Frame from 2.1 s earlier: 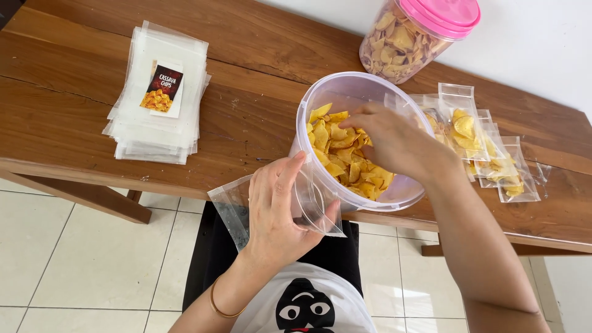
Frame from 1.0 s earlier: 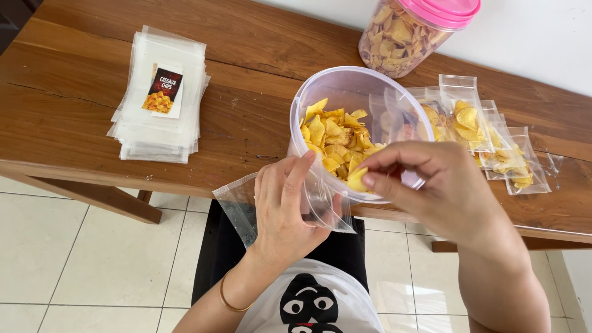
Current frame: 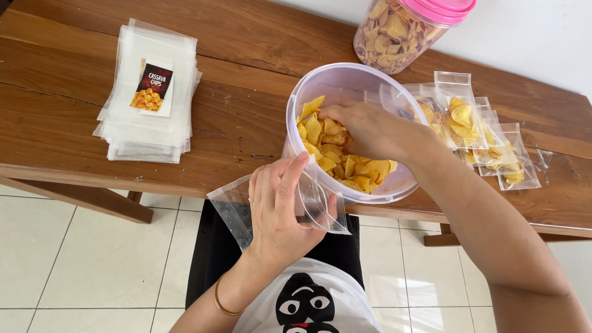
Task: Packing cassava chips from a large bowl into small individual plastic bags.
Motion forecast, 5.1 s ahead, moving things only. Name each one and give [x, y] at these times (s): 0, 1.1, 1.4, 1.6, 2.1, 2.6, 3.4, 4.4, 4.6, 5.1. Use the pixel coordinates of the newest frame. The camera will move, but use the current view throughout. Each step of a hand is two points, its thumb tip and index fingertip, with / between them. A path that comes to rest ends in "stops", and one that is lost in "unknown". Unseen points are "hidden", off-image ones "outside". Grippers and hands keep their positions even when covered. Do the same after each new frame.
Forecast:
clear zip bag with cassava chips label: [275, 205] [278, 206] [276, 210] [277, 211] [274, 210] [262, 206] [275, 204] [281, 208] stops
large round cassava chip: hidden [355, 186] [342, 202] [323, 206] [303, 208] [279, 199] [298, 202] [302, 205] stops
left hand: [333, 191]/[303, 159] [337, 209]/[305, 151] [343, 216]/[310, 157] [348, 222]/[307, 158] [335, 221]/[296, 155] [319, 213]/[289, 164] [334, 208]/[308, 162] [347, 222]/[312, 158] stops
right hand: [346, 149]/[321, 119] [393, 180]/[393, 182] [389, 222]/[372, 208] [372, 227]/[351, 209] [334, 236]/[320, 229] [364, 143]/[340, 147] [352, 168]/[350, 169] [364, 173]/[342, 167] [371, 141]/[358, 135] [365, 142]/[355, 145]

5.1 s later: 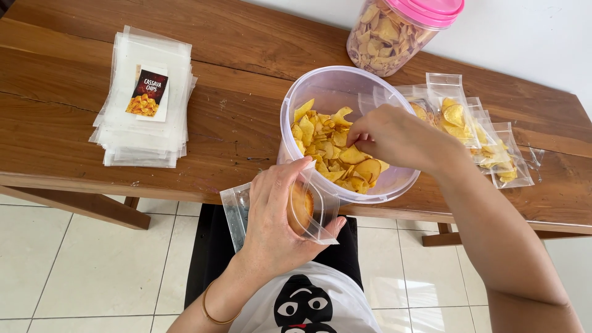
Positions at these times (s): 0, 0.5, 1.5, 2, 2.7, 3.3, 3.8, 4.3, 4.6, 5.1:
clear zip bag with cassava chips label: [278, 210] [277, 207] [287, 206] [286, 205] [288, 211] [300, 229] [339, 230] [389, 262] [498, 275] [489, 193]
large round cassava chip: [300, 207] [303, 205] [297, 210] [297, 209] [297, 213] [298, 232] hidden hidden hidden hidden
left hand: [341, 220]/[309, 162] [345, 211]/[309, 158] [343, 210]/[301, 165] [341, 209]/[300, 163] [344, 217]/[310, 159] [330, 279]/[321, 186] [340, 195]/[354, 190] [396, 237]/[402, 225] [501, 253]/[510, 243] [498, 174]/[492, 175]
right hand: [359, 144]/[349, 146] [370, 154]/[369, 131] [347, 166]/[334, 146] [352, 163]/[350, 164] [349, 202]/[346, 189] [338, 247]/[317, 218] [371, 197]/[378, 166] [441, 237]/[438, 238] [510, 254]/[500, 254] [513, 188]/[485, 190]

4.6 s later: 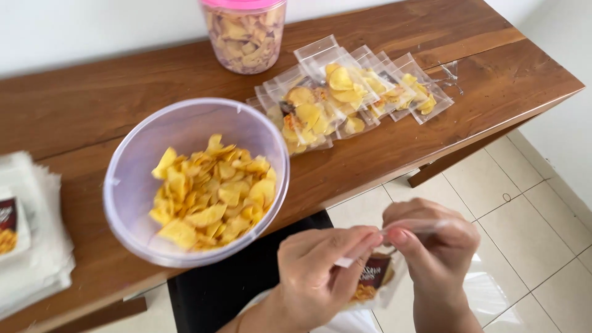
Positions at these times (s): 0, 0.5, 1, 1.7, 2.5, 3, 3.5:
clear zip bag with cassava chips label: [375, 266] [374, 156] [348, 74] [277, 72] [118, 73] [118, 94] outside
left hand: [371, 241]/[371, 227] [375, 132]/[373, 134] [294, 93]/[259, 77] [310, 102]/[290, 82] unknown
right hand: [389, 230]/[385, 230] [402, 135]/[383, 146] [375, 102]/[377, 116] [330, 81]/[330, 70] [222, 66]/[213, 60] [172, 114]/[125, 68] [218, 40]/[209, 1]

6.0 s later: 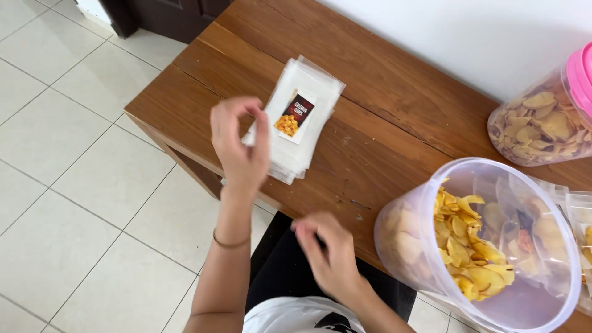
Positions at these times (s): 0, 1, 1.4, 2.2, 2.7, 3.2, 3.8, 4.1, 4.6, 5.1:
clear zip bag with cassava chips label: [298, 113] [307, 118] [308, 115] [313, 100] [298, 274] [402, 317] outside outside outside [472, 306]
left hand: [261, 118]/[259, 113] [278, 140]/[258, 103] [279, 145]/[263, 108] [274, 155]/[265, 122] [179, 183]/[238, 220] [407, 314]/[433, 293] outside outside outside outside
right hand: [307, 230]/[298, 229] [318, 137]/[314, 154] [321, 130]/[323, 129] [309, 138]/[306, 122] [350, 296]/[356, 296] outside outside outside outside outside/[470, 314]

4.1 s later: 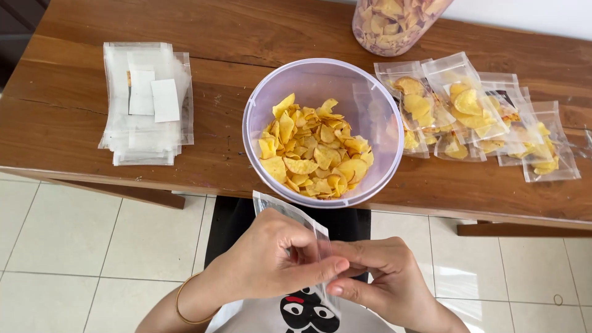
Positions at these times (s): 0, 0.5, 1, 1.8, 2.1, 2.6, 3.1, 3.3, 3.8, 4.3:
clear zip bag with cassava chips label: [298, 233] [309, 218] [300, 198] [248, 203] [242, 189] [235, 166] [236, 155] [234, 153] [229, 156] [236, 158]
left hand: [345, 266]/[308, 277] [352, 254]/[307, 264] [322, 218]/[309, 233] [306, 235]/[290, 174] [289, 203]/[298, 174] [278, 175]/[262, 135] [279, 161]/[261, 116] [279, 158]/[264, 116] [273, 160]/[261, 120] [280, 166]/[267, 123]
right hand: [329, 290]/[318, 245] [343, 272]/[321, 228] [325, 230]/[310, 200] [302, 206]/[313, 209] [301, 206]/[298, 194] [333, 148]/[336, 134] [317, 131]/[320, 133] [341, 102]/[319, 91] [312, 114]/[297, 100] [338, 122]/[348, 126]

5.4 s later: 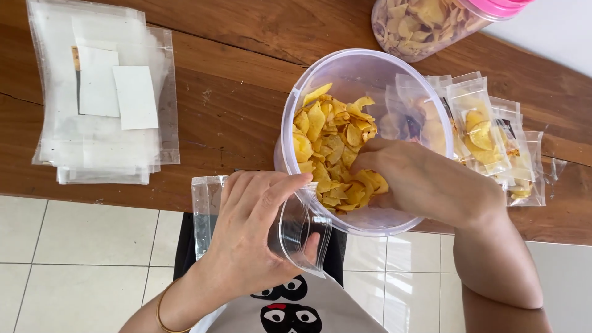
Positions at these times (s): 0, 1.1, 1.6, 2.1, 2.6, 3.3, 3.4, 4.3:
right hand: [373, 207]/[351, 178] [386, 180]/[376, 172] [378, 179]/[370, 180] [355, 246]/[335, 233] [362, 180]/[352, 165] [343, 246]/[340, 236] [345, 256]/[329, 240] [351, 175]/[350, 188]

